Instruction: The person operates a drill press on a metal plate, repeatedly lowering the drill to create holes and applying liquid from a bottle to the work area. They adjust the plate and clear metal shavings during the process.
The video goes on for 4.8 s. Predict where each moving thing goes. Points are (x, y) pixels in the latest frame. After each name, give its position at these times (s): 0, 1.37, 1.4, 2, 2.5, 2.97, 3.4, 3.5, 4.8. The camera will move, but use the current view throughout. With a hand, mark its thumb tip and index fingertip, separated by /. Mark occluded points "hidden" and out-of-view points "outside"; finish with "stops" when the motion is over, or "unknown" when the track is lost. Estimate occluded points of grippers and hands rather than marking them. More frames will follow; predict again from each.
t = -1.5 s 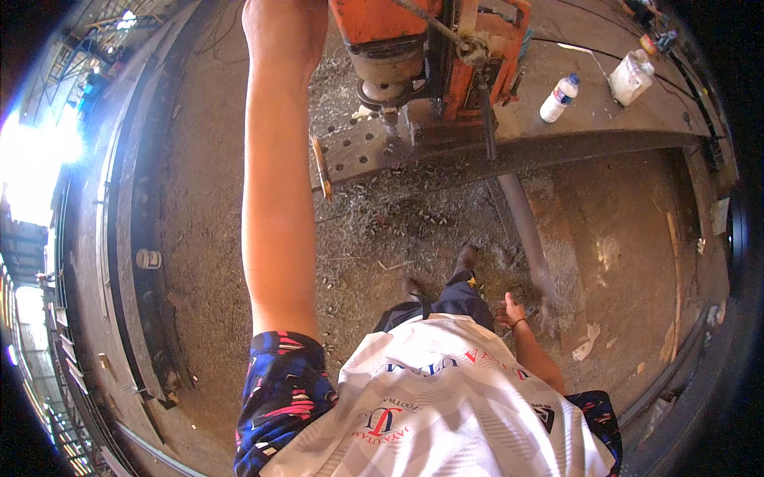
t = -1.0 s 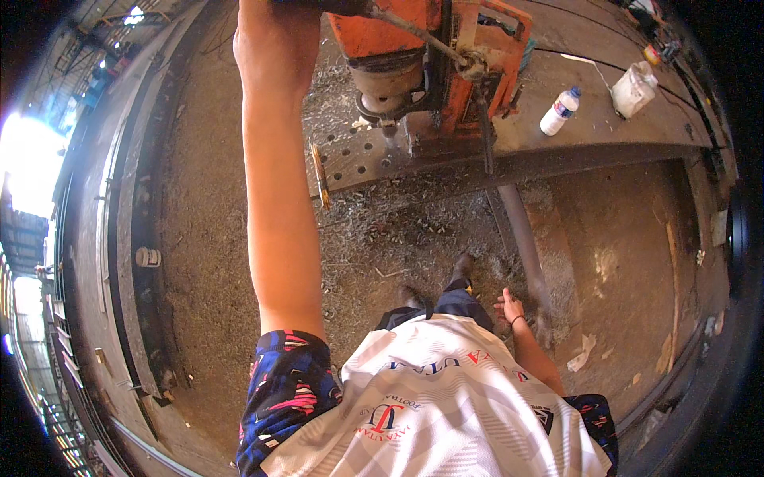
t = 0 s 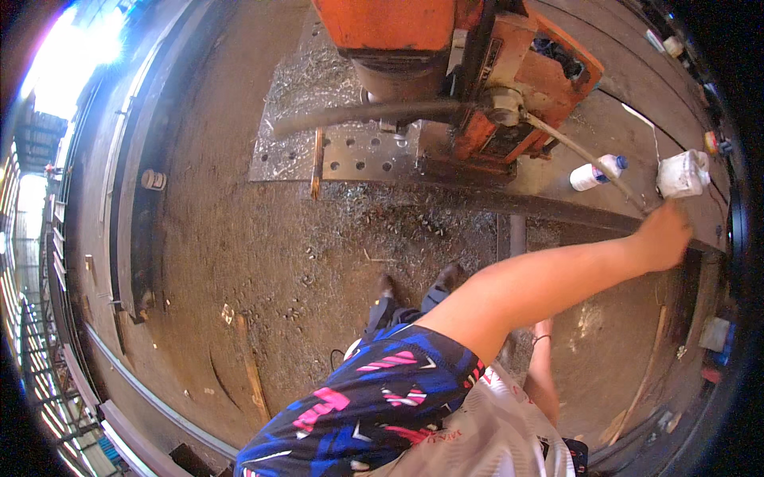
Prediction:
orange magnetic drill press with feed lever: (460, 78) (464, 94) (464, 95) (467, 97) (463, 94) (464, 85) (453, 59) (451, 55) (458, 70)
small wooden-handled brush: (318, 163) (387, 159) (388, 160) (326, 152) stops
left hand: (667, 251)/(666, 242) (362, 182)/(358, 173) (364, 183)/(360, 174) (381, 157)/(348, 139) (373, 142)/(340, 138) (462, 205)/(458, 193) (668, 249)/(672, 216) (684, 241)/(687, 205) (705, 216)/(717, 176)
right hand: (547, 300)/(533, 307) (553, 217)/(561, 215) (553, 217)/(561, 215) (552, 216)/(560, 215) (550, 216)/(558, 214) (563, 218)/(565, 212) (583, 198)/(582, 192) (580, 185)/(578, 179) (596, 74)/(578, 57)

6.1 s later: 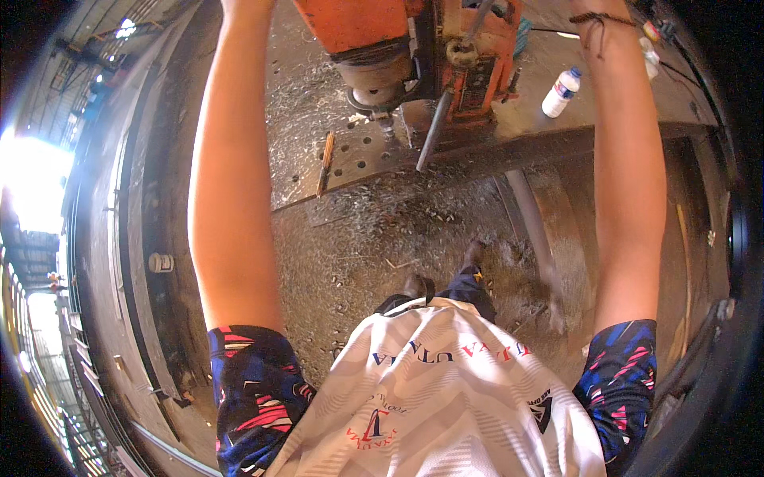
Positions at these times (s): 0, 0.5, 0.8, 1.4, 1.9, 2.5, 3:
orange magnetic drill press with feed lever: (427, 54) (432, 52) (432, 52) (425, 44) (442, 35) (436, 41) (441, 41)

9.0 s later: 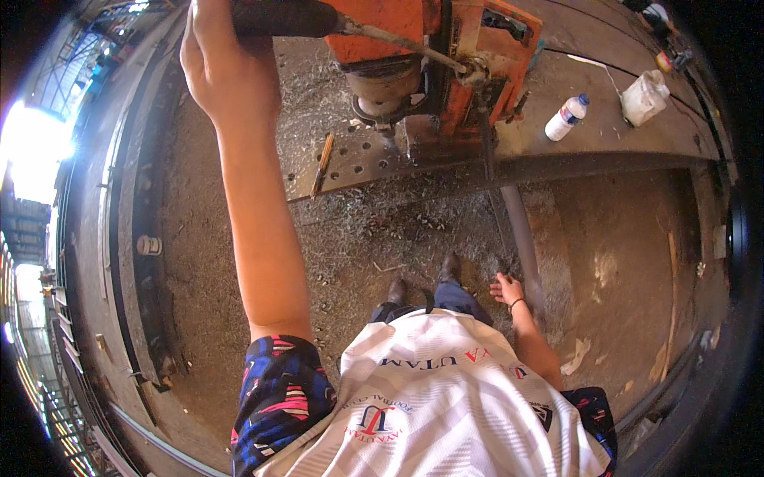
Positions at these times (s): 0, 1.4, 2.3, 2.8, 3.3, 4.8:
orange magnetic drill press with feed lever: (436, 69) (398, 54) (409, 47) (461, 45) (425, 62) (441, 70)
white plastic bottle with blue cap: (566, 118) (566, 118) (578, 120) (538, 246) (431, 302) (435, 295)
left hand: outside (626, 168)/(621, 164) (171, 39)/(176, 44) (287, 7)/(259, 9) outside outside
right hand: (498, 274)/(496, 279) (545, 220)/(542, 221) (543, 118)/(558, 118) (525, 229)/(519, 226) (430, 294)/(428, 276) (422, 279)/(425, 265)

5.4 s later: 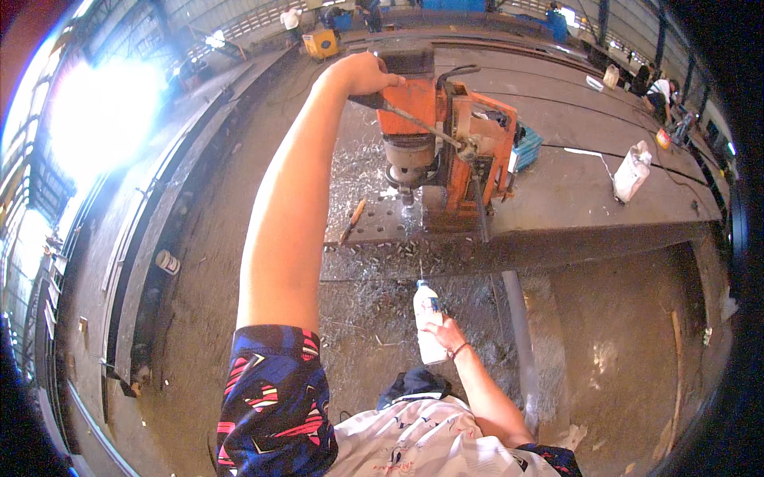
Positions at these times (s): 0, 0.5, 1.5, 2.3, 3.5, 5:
left hand: (400, 83)/(376, 80) (395, 83)/(374, 80) (390, 90)/(369, 87) (394, 95)/(377, 88) (384, 106)/(369, 113) (354, 95)/(345, 93)
right hand: (421, 328)/(422, 321) (422, 327)/(424, 319) (416, 329)/(418, 321) (421, 329)/(425, 321) (418, 328)/(421, 323) (411, 312)/(409, 301)

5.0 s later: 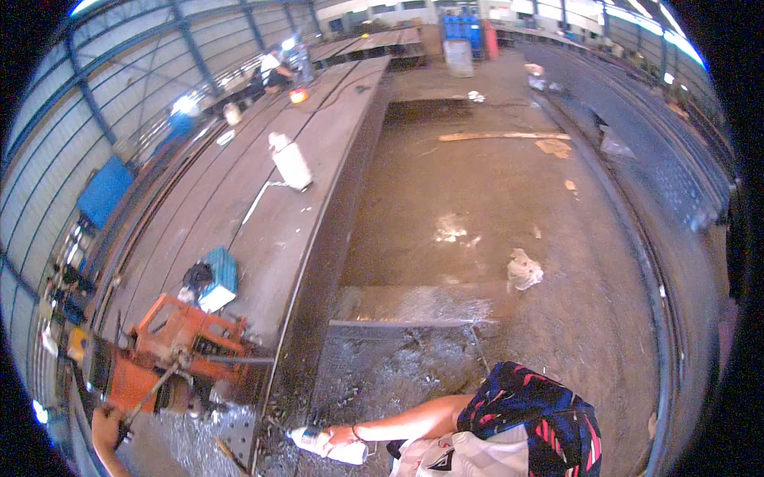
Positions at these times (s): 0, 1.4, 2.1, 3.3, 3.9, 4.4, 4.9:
left hand: (119, 407)/(117, 409) (128, 382)/(117, 387) (126, 390)/(119, 393) stops
right hand: (318, 450)/(311, 445) (326, 435)/(322, 431) (331, 442)/(325, 439) stops

